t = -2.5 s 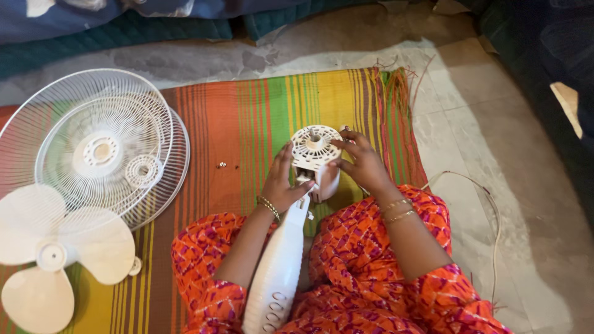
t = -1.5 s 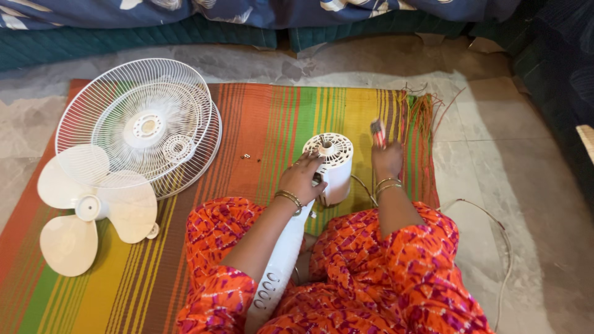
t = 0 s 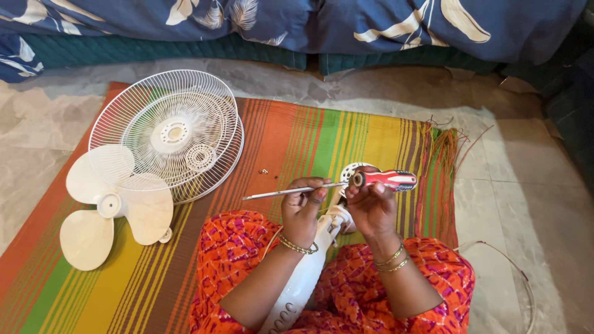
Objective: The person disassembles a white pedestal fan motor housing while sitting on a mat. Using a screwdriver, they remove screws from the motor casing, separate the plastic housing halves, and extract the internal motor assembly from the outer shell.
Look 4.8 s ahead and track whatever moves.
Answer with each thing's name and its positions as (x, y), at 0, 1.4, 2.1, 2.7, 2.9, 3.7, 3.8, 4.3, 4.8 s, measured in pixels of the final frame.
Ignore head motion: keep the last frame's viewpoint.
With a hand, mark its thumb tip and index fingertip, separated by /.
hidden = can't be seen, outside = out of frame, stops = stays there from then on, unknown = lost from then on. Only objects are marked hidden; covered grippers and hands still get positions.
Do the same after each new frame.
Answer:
white fan motor housing with control column: (332, 223) (332, 223) (332, 223) (350, 218) (348, 213) (327, 198) (325, 196) (325, 192) (325, 191)
red-handled screwdriver: (367, 180) (320, 208) (343, 223) (401, 274) (397, 261) (358, 221) (355, 218) (345, 216) (370, 199)
left hand: (322, 191)/(318, 185) (216, 196)/(244, 215) (256, 179)/(284, 190) (343, 241)/(347, 203) (345, 236)/(344, 193) (327, 210)/(328, 179) (325, 208)/(327, 177) (323, 204)/(324, 176) (320, 210)/(326, 178)
right hand: (376, 185)/(365, 170) (324, 219)/(319, 200) (358, 246)/(349, 215) (409, 309)/(411, 271) (404, 285)/(402, 251) (359, 237)/(360, 215) (356, 233)/(357, 212) (343, 227)/(346, 209) (379, 215)/(371, 195)

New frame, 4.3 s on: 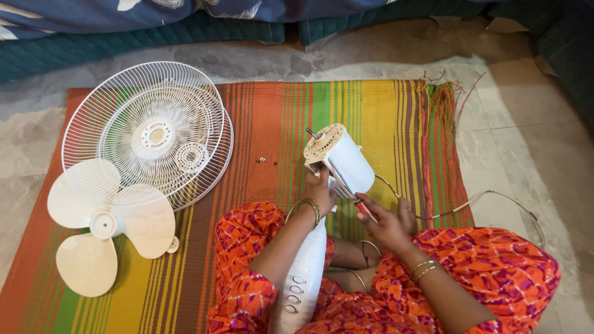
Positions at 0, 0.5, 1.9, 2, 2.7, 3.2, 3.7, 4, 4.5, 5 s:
white fan motor housing with control column: (331, 180) (332, 179) (332, 186) (332, 187) (334, 190) (337, 191) (350, 197) (358, 199) (355, 203) (314, 197)
red-handled screwdriver: (358, 203) (384, 182) (381, 185) (384, 190) (373, 191) (377, 185) (402, 182) (413, 188) (408, 207) (376, 213)
left hand: (332, 194)/(328, 164) (330, 201)/(330, 166) (332, 199)/(325, 170) (332, 199)/(326, 171) (334, 203)/(327, 178) (337, 205)/(330, 180) (345, 213)/(342, 184) (350, 215)/(350, 187) (351, 216)/(353, 187) (309, 205)/(313, 191)
right hand: (358, 216)/(358, 195) (397, 198)/(384, 177) (394, 200)/(382, 181) (395, 204)/(383, 183) (387, 204)/(371, 183) (387, 194)/(374, 178) (409, 192)/(398, 177) (417, 199)/(410, 184) (413, 218)/(407, 196) (379, 223)/(374, 202)

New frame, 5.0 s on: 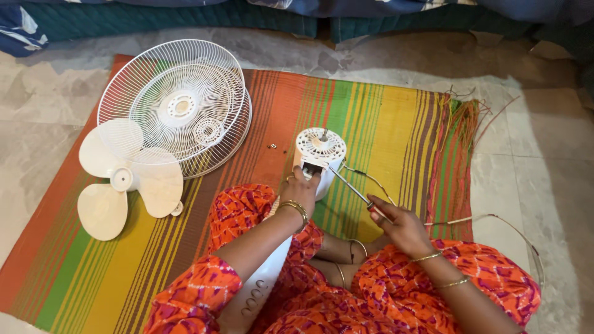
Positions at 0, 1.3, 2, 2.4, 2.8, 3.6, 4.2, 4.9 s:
white fan motor housing with control column: (314, 182) (348, 181) (392, 179) (401, 177) (396, 173) (400, 164) (395, 158) (398, 158)
red-handled screwdriver: (370, 205) (438, 205) (421, 200) (505, 265) (528, 322) (426, 181) (401, 160) (387, 152)
left hand: (308, 189)/(315, 178) (349, 161)/(355, 162) (388, 191)/(385, 190) (364, 136)/(347, 110) (389, 126)/(385, 119) (365, 144)/(346, 128) (370, 141)/(340, 122) (371, 141)/(343, 125)
right hand: (371, 215)/(370, 195) (430, 210)/(432, 198) (416, 212)/(426, 190) (482, 284)/(510, 273) (486, 324)/(504, 324) (430, 189)/(431, 170) (395, 177)/(398, 158) (379, 174)/(387, 156)

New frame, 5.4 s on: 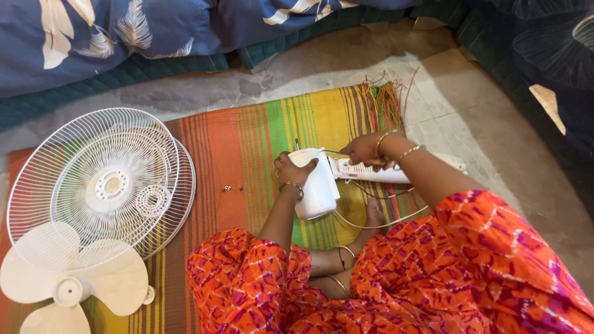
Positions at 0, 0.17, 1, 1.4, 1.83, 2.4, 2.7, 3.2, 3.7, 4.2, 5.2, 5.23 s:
white fan motor housing with control column: (351, 170) (350, 169) (343, 163) (341, 167) (347, 168) (341, 173) (335, 176) (338, 177) (333, 199) (339, 214) (333, 217) (333, 216)
red-handled screwdriver: (357, 157) (357, 149) (332, 173) (347, 155) (356, 148) (367, 132) (365, 140) (378, 123) stops
left hand: (318, 161)/(287, 154) (318, 162)/(288, 155) (313, 161)/(284, 155) (313, 161)/(284, 155) (309, 168)/(282, 158) (302, 164)/(278, 165) (296, 160)/(278, 164) (295, 159)/(282, 162) (292, 215)/(266, 192) (320, 261)/(277, 209) (319, 249)/(288, 203) (320, 250)/(288, 203)
right hand: (349, 164)/(341, 161) (354, 155)/(344, 148) (332, 188)/(327, 175) (344, 164)/(336, 161) (356, 159)/(341, 156) (370, 148)/(365, 131) (333, 165)/(336, 149) (320, 190)/(329, 170) (317, 218)/(325, 186) (325, 235)/(326, 199) (323, 215)/(330, 221) (323, 215)/(330, 221)

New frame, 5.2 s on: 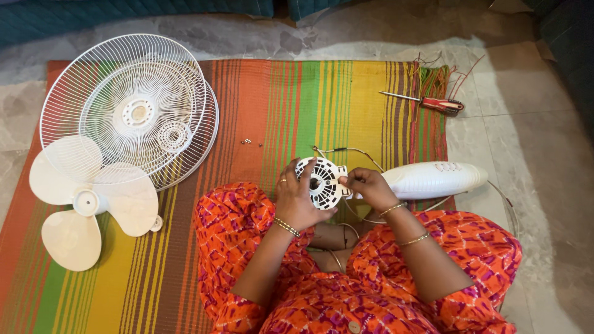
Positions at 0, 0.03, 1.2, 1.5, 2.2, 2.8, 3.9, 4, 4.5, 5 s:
white fan motor housing with control column: (353, 184) (353, 184) (353, 188) (357, 190) (360, 189) (364, 189) (363, 177) (366, 177) (360, 175) (369, 182)
left hand: (332, 212)/(312, 159) (332, 212)/(312, 159) (331, 219)/(287, 167) (335, 220)/(293, 164) (334, 217)/(307, 166) (337, 218)/(319, 171) (331, 206)/(321, 148) (328, 207)/(333, 146) (329, 207)/(317, 152) (332, 218)/(321, 163)
right hand: (343, 180)/(348, 187) (343, 180)/(348, 187) (308, 149)/(323, 160) (310, 149)/(321, 157) (307, 155)/(325, 159) (301, 165)/(320, 171) (352, 203)/(360, 175) (348, 205)/(359, 173) (346, 201)/(350, 172) (398, 151)/(392, 140)

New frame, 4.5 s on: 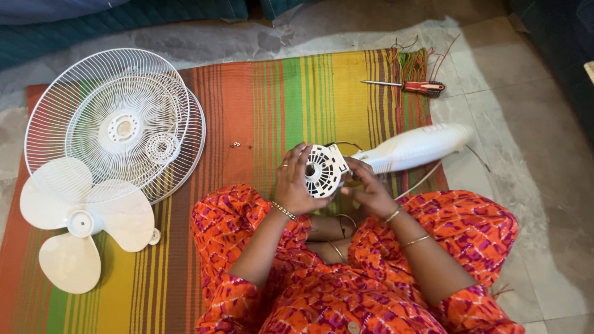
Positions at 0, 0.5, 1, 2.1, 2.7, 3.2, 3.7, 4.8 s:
white fan motor housing with control column: (355, 164) (364, 170) (359, 172) (353, 149) (358, 136) (356, 129) (355, 126) (351, 125)
red-handled screwdriver: (406, 86) (406, 86) (409, 85) (352, 213) (342, 182) (318, 144) (311, 146) (312, 142)
left hand: (327, 199)/(309, 146) (331, 209)/(314, 156) (322, 213)/(314, 154) (322, 175)/(278, 127) (333, 149)/(286, 123) (330, 141)/(286, 131) (330, 137)/(291, 130) (324, 139)/(290, 134)
right hand: (344, 192)/(344, 162) (389, 137)/(382, 126) (416, 98)/(422, 67) (359, 231)/(355, 206) (348, 205)/(344, 178) (331, 167)/(326, 144) (316, 166)/(319, 134) (320, 167)/(321, 143)

